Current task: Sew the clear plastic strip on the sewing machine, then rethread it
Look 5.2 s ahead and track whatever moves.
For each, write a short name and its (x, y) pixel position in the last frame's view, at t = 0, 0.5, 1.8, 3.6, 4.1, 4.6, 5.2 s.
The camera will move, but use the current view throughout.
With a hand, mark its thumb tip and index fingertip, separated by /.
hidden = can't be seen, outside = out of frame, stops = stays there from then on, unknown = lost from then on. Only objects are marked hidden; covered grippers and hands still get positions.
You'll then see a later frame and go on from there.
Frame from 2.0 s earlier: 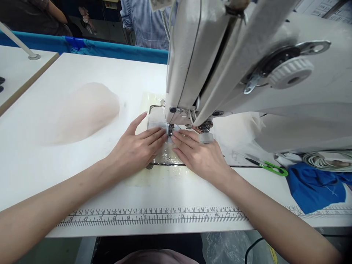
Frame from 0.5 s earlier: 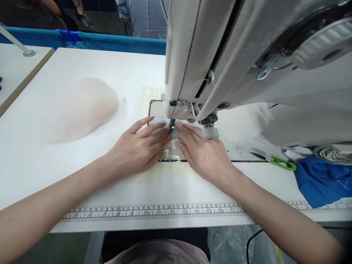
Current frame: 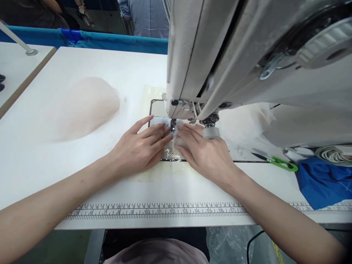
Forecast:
clear sheer plastic strip: (172, 144) (171, 157) (168, 166) (159, 188) (166, 201) (169, 206) (167, 202)
left hand: (163, 148)/(175, 136) (164, 151)/(173, 149) (169, 150)/(165, 157) (176, 169)/(175, 170) (180, 182)/(173, 171) (167, 180)/(169, 192) (168, 177)/(170, 183)
right hand: (179, 143)/(179, 136) (179, 153)/(176, 154) (175, 156)/(179, 158) outside (174, 181)/(179, 181) (188, 186)/(181, 185) (196, 183)/(181, 184)

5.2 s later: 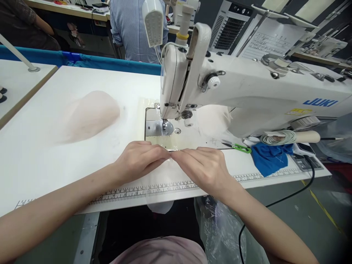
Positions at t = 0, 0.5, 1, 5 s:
clear sheer plastic strip: (166, 170) (165, 172) (164, 170) (122, 147)
right hand: (184, 154)/(174, 157) (182, 154)/(177, 162) (180, 154)/(176, 158) (202, 160)/(198, 160)

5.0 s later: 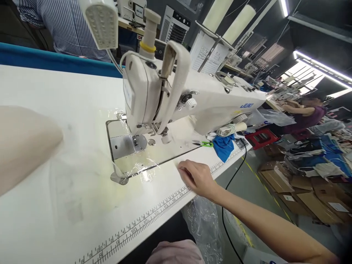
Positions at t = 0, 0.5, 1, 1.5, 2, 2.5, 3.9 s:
metal bobbin case: hidden hidden hidden outside outside (139, 234) (167, 194)
empty silver bobbin: hidden hidden hidden hidden hidden (176, 245) (205, 162)
right hand: (183, 169)/(179, 170) (183, 169)/(180, 170) (183, 211)/(176, 216) outside outside (187, 250)/(170, 240) (213, 168)/(204, 159)

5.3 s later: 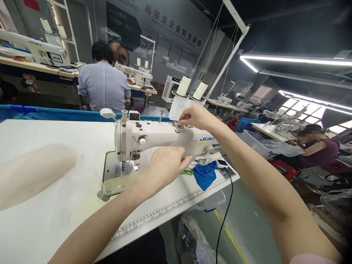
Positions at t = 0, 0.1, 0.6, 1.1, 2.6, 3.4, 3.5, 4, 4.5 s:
left hand: (189, 156)/(179, 164) (189, 154)/(179, 163) (191, 157)/(184, 163) (195, 160)/(189, 165) (183, 147)/(175, 155) (187, 138)/(181, 143) (189, 142)/(183, 146) (187, 132)/(180, 135) (180, 121)/(172, 126)
right hand: (180, 123)/(180, 124) (179, 125)/(180, 125) (202, 129)/(203, 129) (205, 129)/(206, 135) (185, 124)/(184, 128) (187, 118)/(186, 121) (190, 123)/(189, 126) (188, 120)/(186, 123) (181, 119)/(179, 120)

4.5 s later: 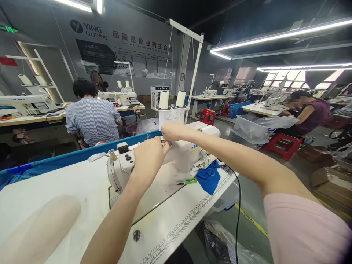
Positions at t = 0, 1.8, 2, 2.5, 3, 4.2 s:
thread-wound metal bobbin: hidden hidden (160, 161) (161, 161) (166, 187) (135, 236)
green thread snips: (189, 181) (196, 182) (189, 160) (180, 144) (183, 173) (175, 201)
right hand: (167, 137)/(166, 138) (201, 184)/(192, 182) (188, 163)/(182, 158) (186, 144)/(177, 141) (183, 173)/(178, 164) (134, 242)/(132, 229)

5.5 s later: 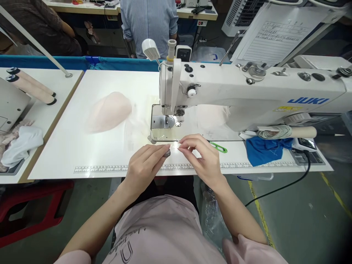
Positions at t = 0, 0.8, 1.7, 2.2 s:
metal bobbin case: (167, 153) (163, 156) (153, 151) (160, 154)
left hand: (166, 155)/(174, 147) (161, 159)/(169, 151) (154, 154)/(157, 149) (161, 157)/(162, 150)
right hand: (183, 149)/(179, 149) (178, 148)/(180, 152) (165, 154)/(166, 157) (173, 143)/(174, 147)

